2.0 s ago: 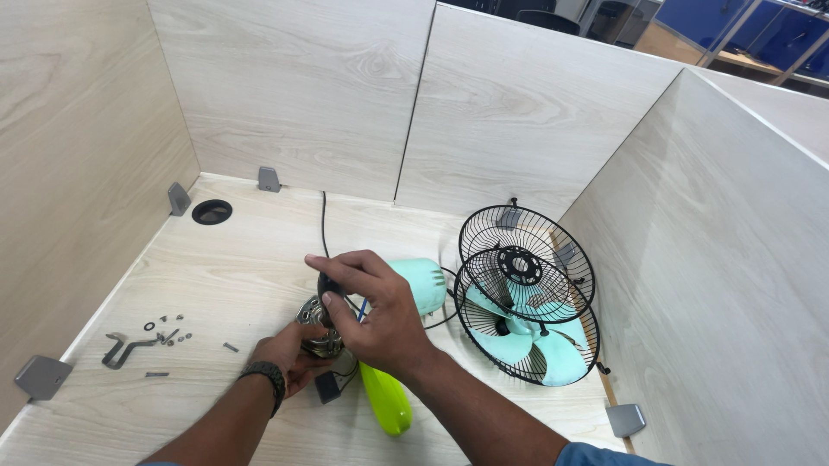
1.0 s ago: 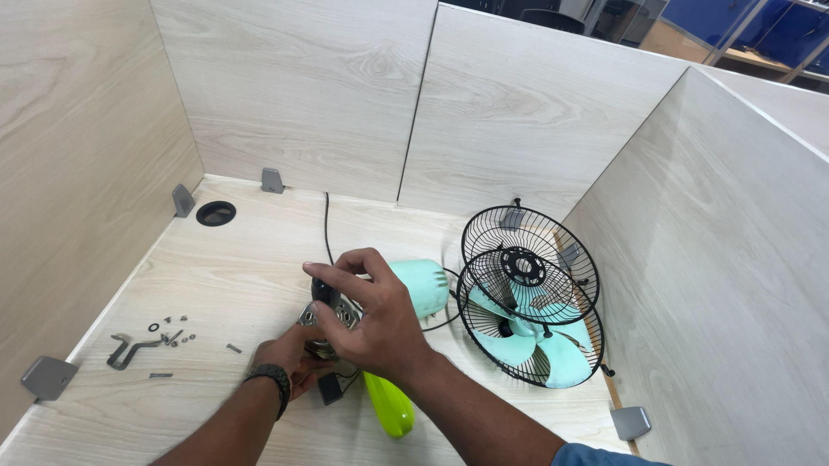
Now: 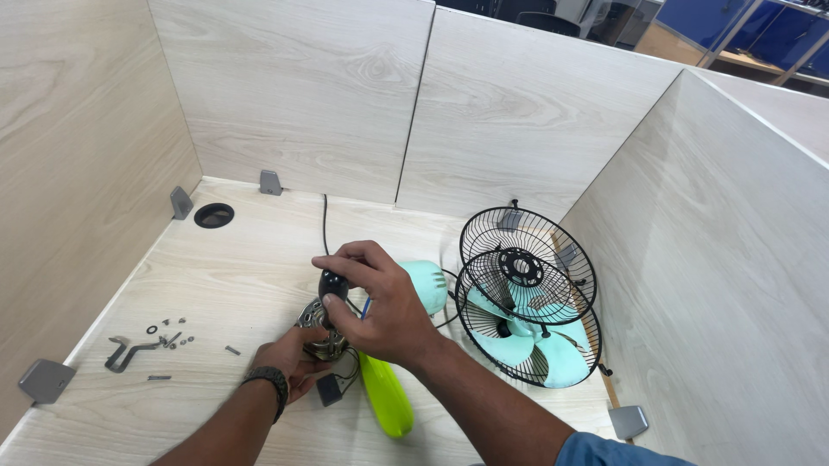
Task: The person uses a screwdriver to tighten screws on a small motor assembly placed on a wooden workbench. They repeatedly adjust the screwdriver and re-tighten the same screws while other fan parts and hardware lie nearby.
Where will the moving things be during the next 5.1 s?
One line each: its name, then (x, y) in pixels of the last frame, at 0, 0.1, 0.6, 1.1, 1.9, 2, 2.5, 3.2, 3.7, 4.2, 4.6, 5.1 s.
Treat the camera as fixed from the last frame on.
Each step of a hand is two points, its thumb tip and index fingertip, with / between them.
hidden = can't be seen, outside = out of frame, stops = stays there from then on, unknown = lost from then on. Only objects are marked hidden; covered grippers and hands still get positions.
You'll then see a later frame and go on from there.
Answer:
black-handled screwdriver: (332, 290) (335, 288) (339, 285) (335, 285) (341, 287) (341, 289) (336, 293) (336, 295) (337, 299) (347, 292) (343, 294) (352, 288)
left hand: (320, 331)/(320, 344) (323, 331)/(321, 346) (328, 330)/(320, 347) (327, 330)/(320, 345) (327, 330)/(320, 345) (327, 329)/(321, 346) (327, 331)/(323, 348) (326, 331)/(322, 342) (325, 334)/(319, 322) (334, 332)/(316, 325) (331, 333)/(314, 329) (332, 330)/(304, 329)
right hand: (328, 303)/(316, 263) (330, 295)/(317, 256) (333, 294)/(327, 257) (327, 294)/(326, 263) (329, 296)/(331, 267) (331, 288)/(328, 261) (337, 296)/(322, 263) (327, 309)/(325, 267) (326, 313)/(322, 277) (340, 304)/(336, 258) (333, 310)/(326, 275) (336, 302)/(346, 270)

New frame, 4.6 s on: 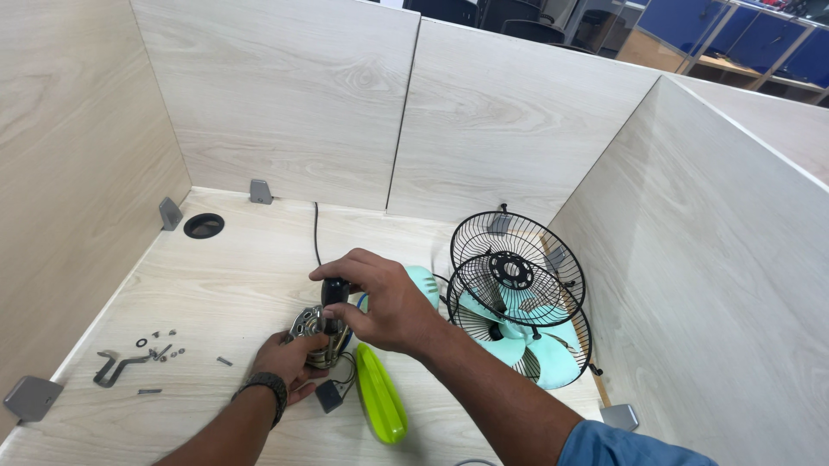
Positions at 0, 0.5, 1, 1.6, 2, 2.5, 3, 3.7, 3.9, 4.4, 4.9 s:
black-handled screwdriver: (334, 299) (343, 293) (348, 303) (343, 299) (349, 308) (343, 307) (363, 293) (289, 401) (274, 407) (259, 369) (240, 338)
left hand: (324, 339)/(308, 335) (325, 336)/(297, 336) (332, 331)/(305, 340) (330, 333)/(305, 340) (332, 332)/(305, 340) (329, 339)/(301, 343) (316, 336)/(298, 358) (239, 396)/(252, 386) (248, 398)/(249, 382) (195, 384)/(189, 382) (165, 376)/(154, 369)
right hand: (324, 316)/(316, 281) (327, 308)/(337, 275) (347, 318)/(325, 300) (334, 314)/(339, 297) (348, 323)/(332, 299) (335, 323)/(330, 291) (353, 304)/(354, 262) (299, 422)/(306, 417) (298, 448)/(283, 439) (267, 425)/(259, 399) (229, 366)/(221, 362)

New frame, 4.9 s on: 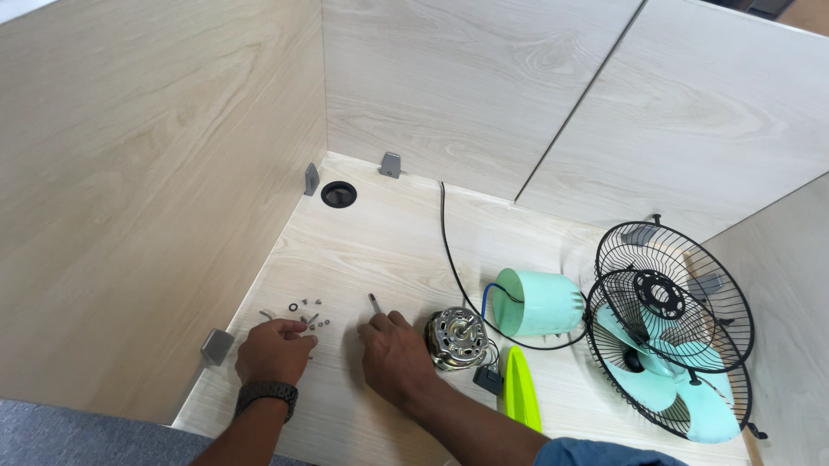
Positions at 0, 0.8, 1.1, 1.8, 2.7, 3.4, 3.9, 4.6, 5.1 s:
black-handled screwdriver: (381, 317) (438, 347) (524, 383) (594, 457) stops
left hand: (314, 340)/(303, 330) (327, 333)/(326, 328) (333, 330)/(332, 327) (403, 355)/(398, 350) (442, 365)/(426, 356) (437, 334)/(433, 358) (455, 333)/(434, 358) stops
right hand: (377, 346)/(367, 340) (380, 371)/(383, 364) (420, 382)/(423, 378) (469, 377)/(473, 369) (463, 368)/(467, 359) (467, 368)/(471, 360) (475, 368)/(477, 359) (476, 369)/(480, 361) (484, 372)/(486, 363)

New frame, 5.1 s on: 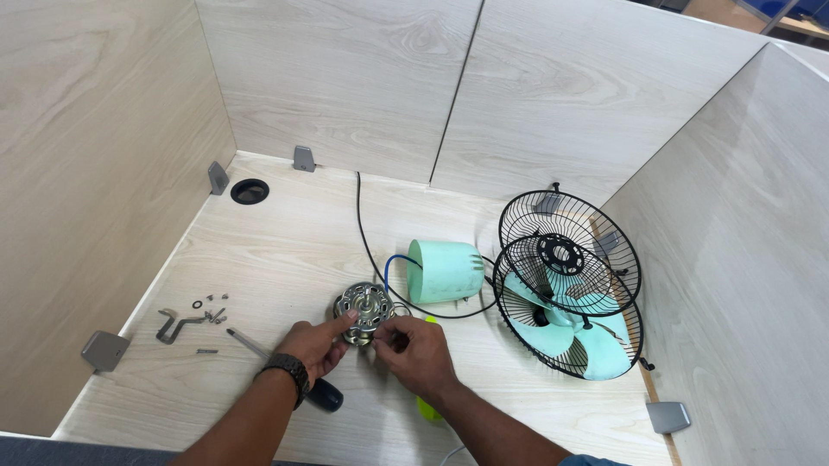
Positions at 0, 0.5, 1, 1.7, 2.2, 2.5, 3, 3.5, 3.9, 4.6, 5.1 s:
black-handled screwdriver: (301, 377) (301, 377) (301, 377) (301, 377) (301, 377) (301, 377) (301, 377) (301, 377) (273, 379) (259, 360) (270, 334)
left hand: (356, 313)/(343, 337) (352, 319)/(345, 337) (355, 318)/(346, 336) (355, 320)/(350, 337) (357, 319)/(352, 337) (358, 320)/(354, 337) (359, 322)/(353, 338) (352, 318)/(338, 343) (336, 390)/(322, 366) (305, 392)/(295, 381) (312, 365)/(314, 365)
right hand: (376, 344)/(379, 335) (363, 344)/(363, 336) (357, 350)/(357, 342) (360, 347)/(362, 342) (360, 344)/(364, 338) (363, 342)/(368, 340) (362, 346)/(363, 337) (372, 368)/(375, 360) (360, 368)/(353, 368) (358, 369)/(361, 368) (351, 364)/(348, 373)

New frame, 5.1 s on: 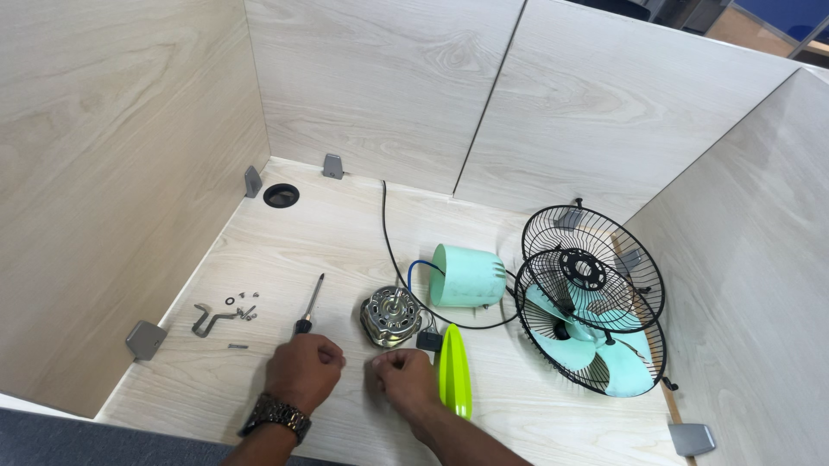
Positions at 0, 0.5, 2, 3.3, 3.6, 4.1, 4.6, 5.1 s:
black-handled screwdriver: (303, 326) (297, 337) (307, 287) (447, 276) (446, 275) (443, 277) (416, 282) (410, 286)
left hand: (339, 361)/(340, 361) (353, 363)/(356, 365) (351, 398)/(354, 403) (379, 349)/(377, 351) (372, 339)/(374, 347) (380, 316)/(375, 345) stops
right hand: (375, 362)/(373, 370) (366, 362)/(363, 365) (299, 304)/(294, 281) (468, 247)/(475, 226) (466, 246)/(474, 226) (460, 250)/(468, 229) (418, 280)/(422, 248) (409, 287)/(414, 253)

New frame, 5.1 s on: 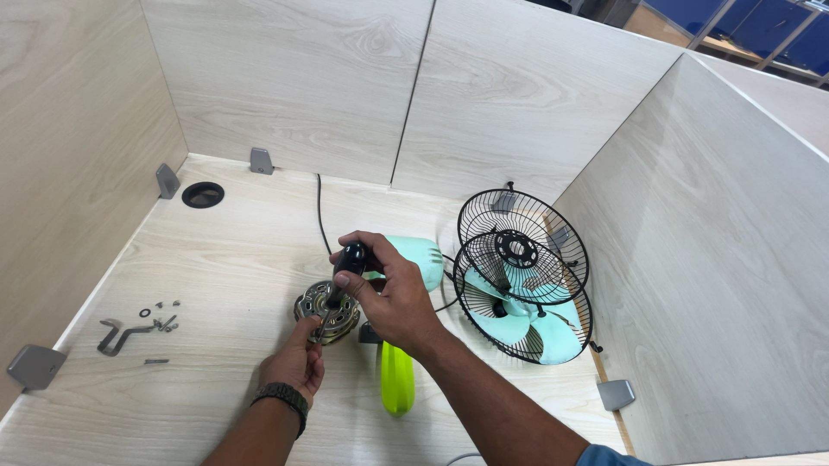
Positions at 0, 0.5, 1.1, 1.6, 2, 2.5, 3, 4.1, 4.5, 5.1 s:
black-handled screwdriver: (342, 278) (320, 271) (332, 274) (332, 274) (330, 274) (331, 275) (329, 275) stops
right hand: (335, 279)/(339, 244) (311, 277)/(304, 233) (334, 274)/(326, 230) (332, 266)/(325, 232) (330, 270)/(323, 236) (323, 275)/(323, 241) (325, 271)/(324, 239) (319, 271)/(322, 237) (321, 271)/(319, 238) (328, 269)/(312, 234)

